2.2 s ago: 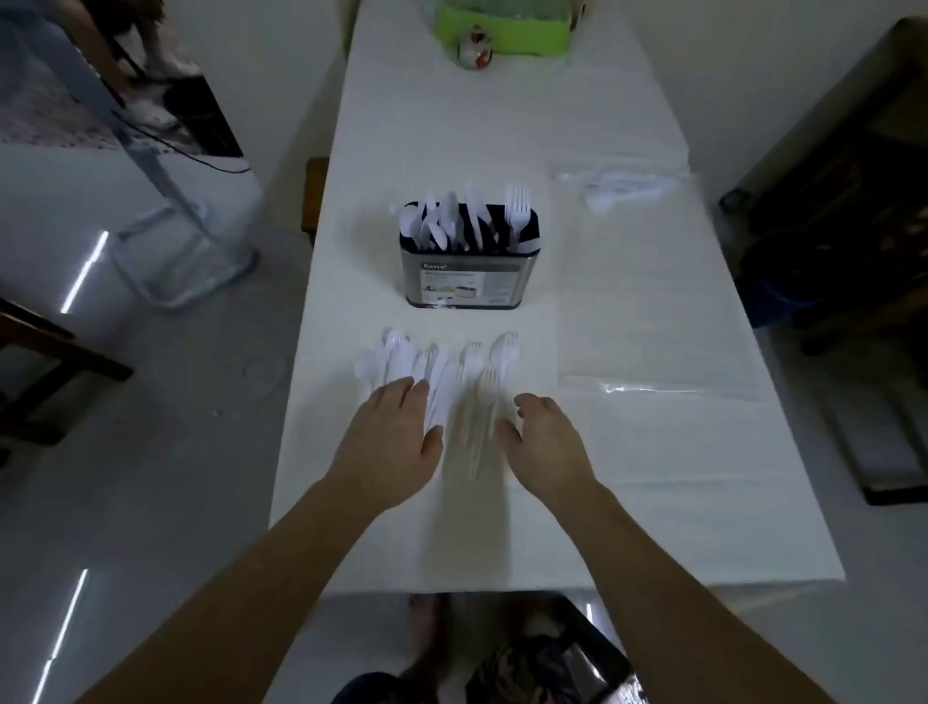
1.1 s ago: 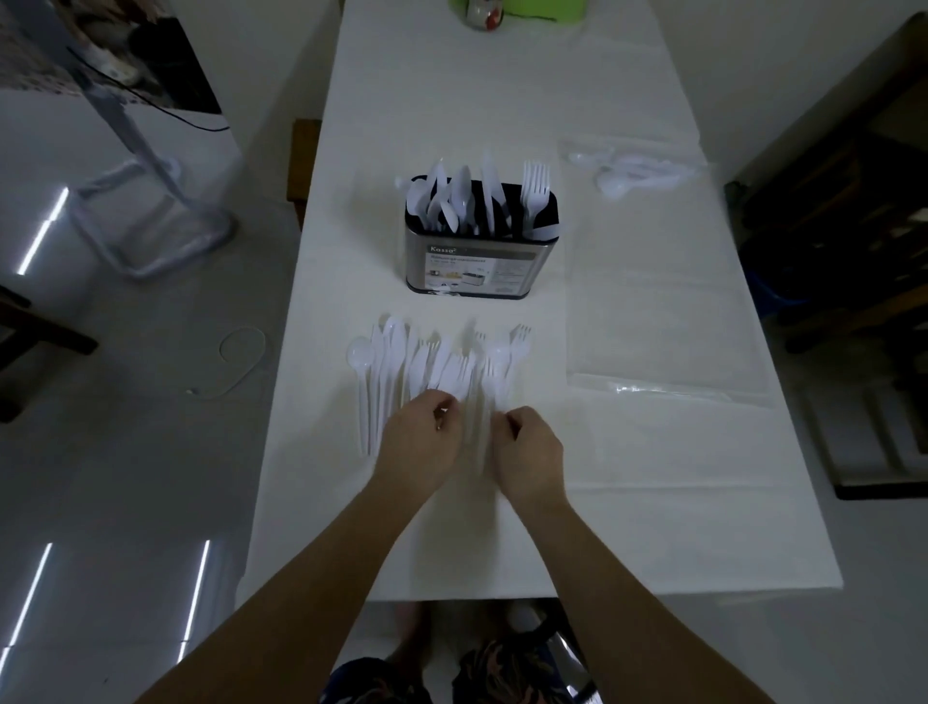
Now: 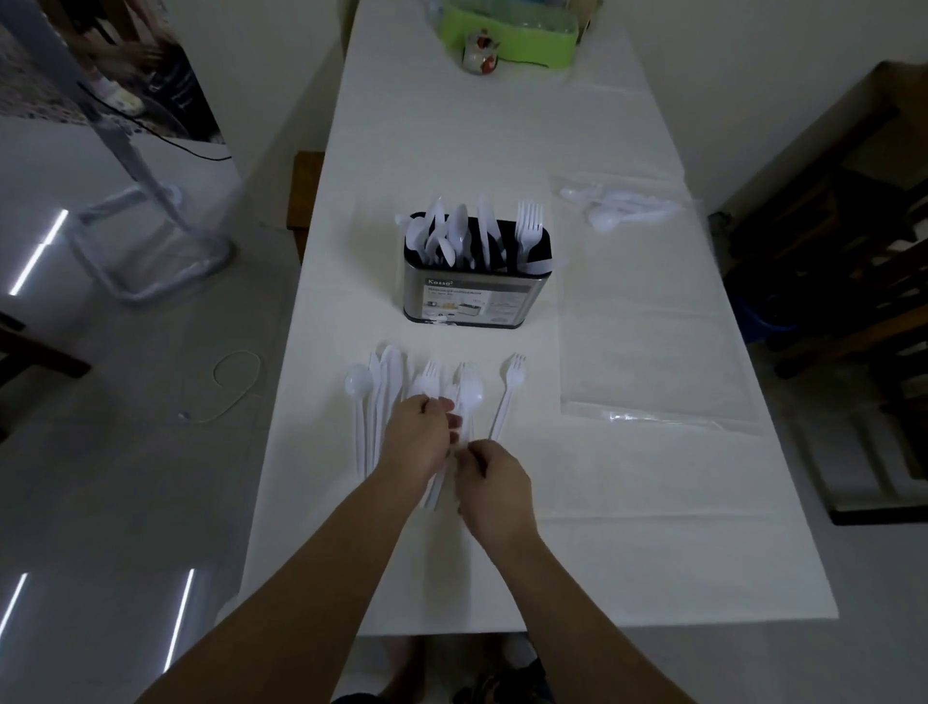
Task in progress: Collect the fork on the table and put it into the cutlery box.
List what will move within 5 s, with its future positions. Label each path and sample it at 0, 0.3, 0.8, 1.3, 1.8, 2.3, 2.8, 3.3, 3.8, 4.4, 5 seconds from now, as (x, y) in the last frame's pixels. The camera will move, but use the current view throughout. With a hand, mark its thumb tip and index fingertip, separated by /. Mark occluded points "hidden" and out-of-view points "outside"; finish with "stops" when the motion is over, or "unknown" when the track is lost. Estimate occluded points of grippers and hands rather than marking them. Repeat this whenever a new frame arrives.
bunch of white plastic forks: (431, 395) (443, 400) (421, 407) (424, 410) (430, 408) (417, 403) (417, 403) (376, 395) (374, 414) (392, 412) (372, 422)
white plastic fork: (506, 395) (506, 395) (505, 396) (440, 413) (441, 413) (432, 403) (421, 408) hidden hidden hidden hidden
left hand: (429, 403)/(452, 407) (446, 394)/(461, 407) (422, 408)/(439, 419) (431, 395)/(449, 404) (432, 396)/(454, 398) (426, 398)/(445, 414) (416, 393)/(439, 398) (378, 397)/(397, 410) (377, 413)/(395, 424) (392, 416)/(422, 426) (373, 426)/(393, 432)
right hand: (469, 452)/(455, 464) (455, 440)/(452, 469) (505, 433)/(507, 440) (448, 456)/(435, 468) (436, 457)/(425, 470) (438, 451)/(428, 475) (442, 448)/(427, 459) (453, 432)/(472, 449) (474, 439)/(478, 462) (408, 449)/(395, 468) (463, 464)/(468, 483)

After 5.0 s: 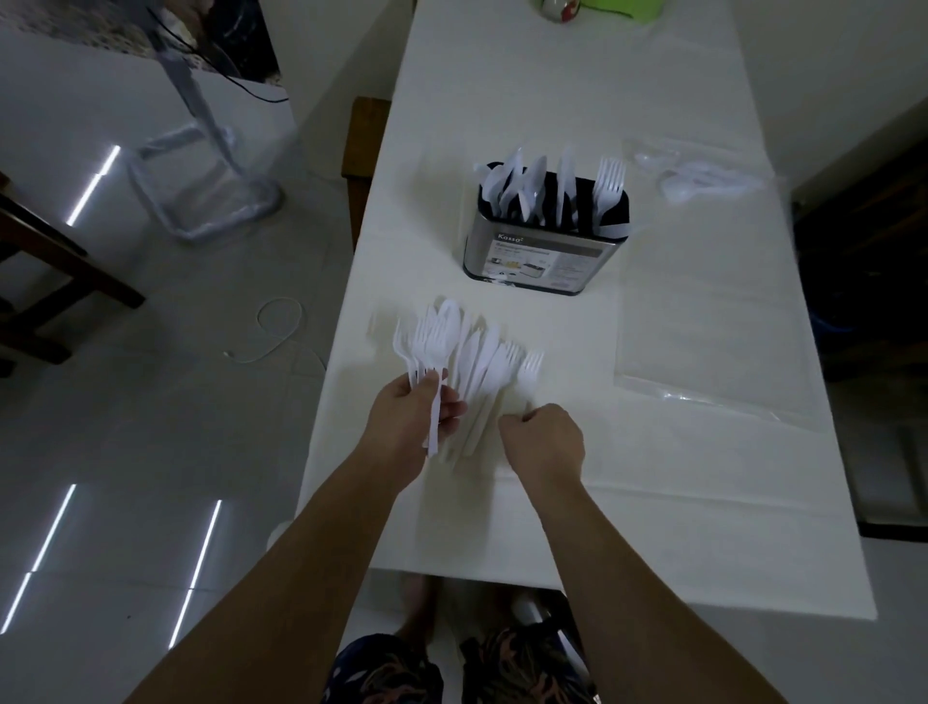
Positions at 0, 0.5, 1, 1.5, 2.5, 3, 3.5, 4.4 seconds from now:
bunch of white plastic forks: (434, 372) (445, 367) (439, 367) (415, 369) (419, 377) (419, 376) (422, 373) (458, 363)
left hand: (432, 376)/(451, 384) (451, 387)/(468, 393) (444, 376)/(466, 382) (423, 374)/(436, 375) (427, 383)/(442, 385) (428, 384)/(441, 385) (430, 381)/(443, 385) (455, 371)/(478, 368)
right hand: (514, 424)/(516, 443) (451, 400)/(449, 413) (471, 400)/(461, 399) (488, 429)/(490, 445) (486, 400)/(488, 423) (487, 388)/(491, 414) (487, 398)/(488, 413) (470, 375)/(466, 406)

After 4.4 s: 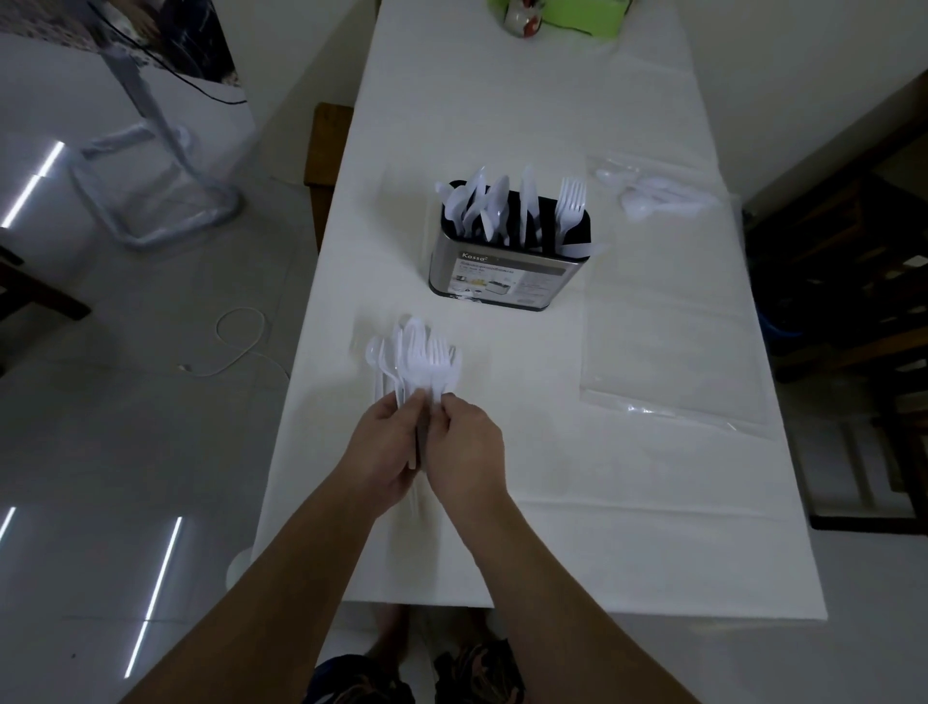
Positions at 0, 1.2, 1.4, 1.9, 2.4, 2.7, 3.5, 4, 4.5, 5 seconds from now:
bunch of white plastic forks: (423, 385) (526, 316) (560, 294) (589, 278) (606, 285) (612, 285) (620, 262) (624, 236) (753, 155) (740, 164)
left hand: (421, 393)/(445, 390) (528, 357)/(526, 365) (552, 346)/(557, 348) (576, 322)/(567, 339) (579, 310)/(585, 332) (584, 310)/(586, 344) (580, 289)/(593, 313) (577, 261)/(594, 288) (539, 217)/(544, 237) (568, 246)/(555, 245)
right hand: (436, 397)/(433, 429) (509, 300)/(525, 289) (538, 285)/(555, 263) (596, 273)/(591, 265) (618, 285)/(616, 279) (618, 280)/(621, 270) (619, 266)/(611, 251) (614, 244)/(603, 232) (713, 175)/(713, 159) (695, 183)/(688, 168)

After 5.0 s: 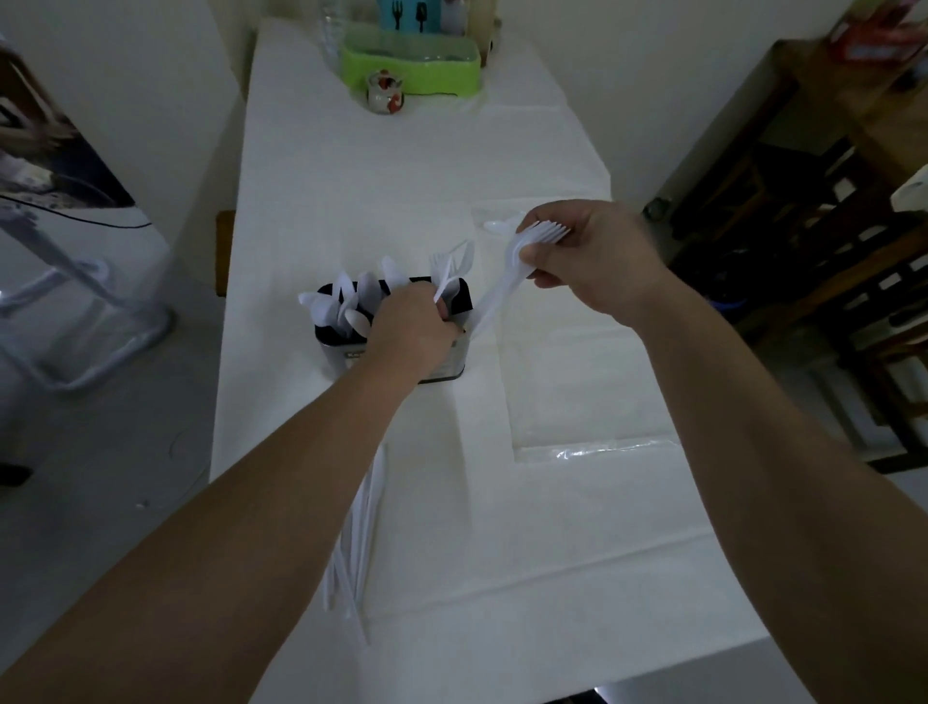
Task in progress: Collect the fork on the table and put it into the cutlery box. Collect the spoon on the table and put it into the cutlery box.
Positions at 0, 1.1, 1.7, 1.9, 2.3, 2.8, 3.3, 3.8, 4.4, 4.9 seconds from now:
bunch of white plastic forks: (510, 276) (453, 283) (448, 297) (446, 308) (452, 310) (452, 310) (452, 310) (452, 310) (441, 314) (456, 305)
left hand: (451, 322)/(438, 325) (411, 282)/(412, 288) (402, 284)/(426, 287) (412, 293)/(435, 306) (419, 296)/(448, 319) (444, 285)/(468, 310) (417, 366)/(417, 337) (412, 394)/(413, 352) (324, 444)/(337, 390) (280, 553)/(278, 531)
right hand: (534, 251)/(520, 241) (470, 270)/(457, 266) (442, 320)/(457, 273) (454, 299)/(459, 278) (470, 243)/(470, 257) (473, 253)/(486, 232) (522, 234)/(503, 224) (474, 288)/(457, 281) (443, 321)/(440, 297) (389, 524)/(396, 497)

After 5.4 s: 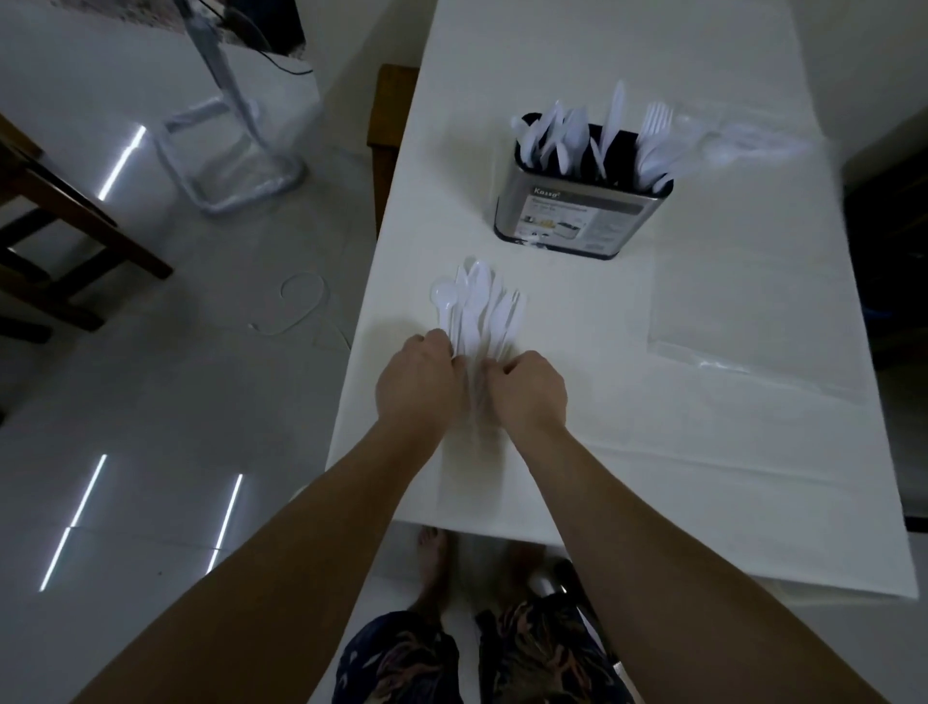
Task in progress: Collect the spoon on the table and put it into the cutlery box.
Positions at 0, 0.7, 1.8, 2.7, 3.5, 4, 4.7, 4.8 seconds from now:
white plastic fork: (503, 331) (503, 331) hidden hidden (517, 332) (535, 292) (753, 96) (743, 101)
left hand: (457, 349)/(443, 356) (459, 342)/(450, 344) (501, 353)/(491, 365) (420, 345)/(424, 355) (439, 332)/(437, 345) (529, 276)/(520, 299) (593, 242)/(601, 196) (591, 246)/(599, 198)
right hand: (491, 361)/(500, 386) (534, 378)/(534, 387) (534, 358)/(530, 372) (472, 354)/(486, 372) (540, 344)/(517, 358) (547, 288)/(547, 325) (802, 80)/(787, 78) (779, 90)/(765, 88)

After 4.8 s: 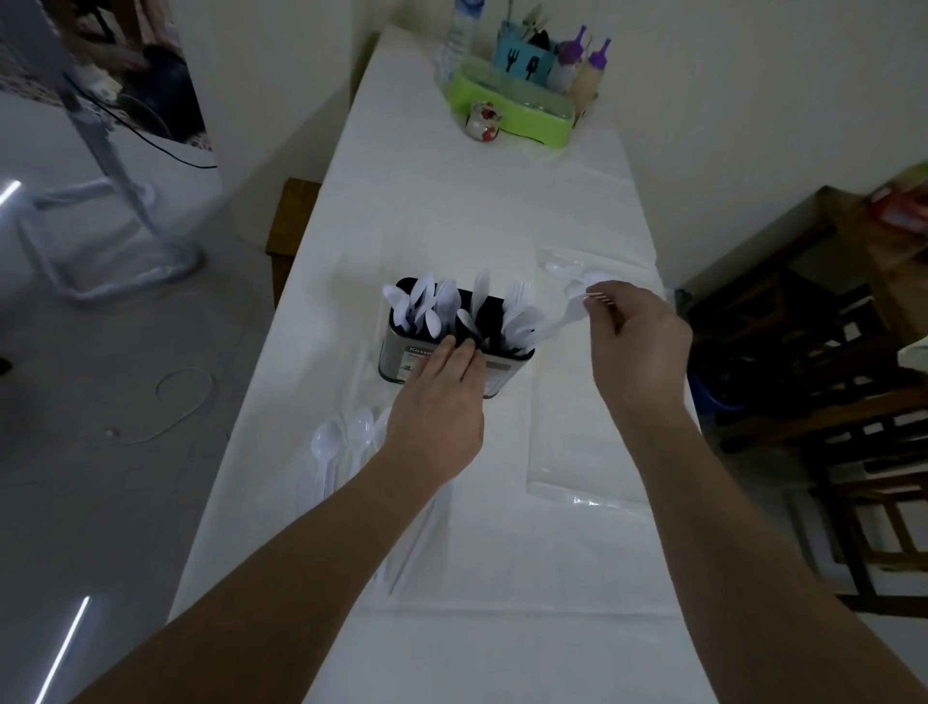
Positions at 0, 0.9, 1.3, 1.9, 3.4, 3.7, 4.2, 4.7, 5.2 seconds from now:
bunch of white plastic knives: hidden (386, 512) (388, 503) (355, 501) (350, 488) (356, 487) (326, 483) (334, 485) (283, 487)
left hand: (463, 406)/(470, 359) (355, 475)/(370, 458) (363, 535)/(376, 526) (355, 496)/(365, 507) (357, 483)/(367, 479) (364, 479)/(376, 476) (328, 476)/(339, 472) (341, 490)/(351, 495) (299, 482)/(309, 484)
right hand: (600, 300)/(592, 293) (458, 468)/(463, 464) (424, 530)/(433, 548) (394, 525)/(397, 550) (362, 529)/(358, 542) (365, 529)/(362, 542) (387, 519)/(396, 545) (333, 525)/(338, 562) (370, 531)/(366, 551)

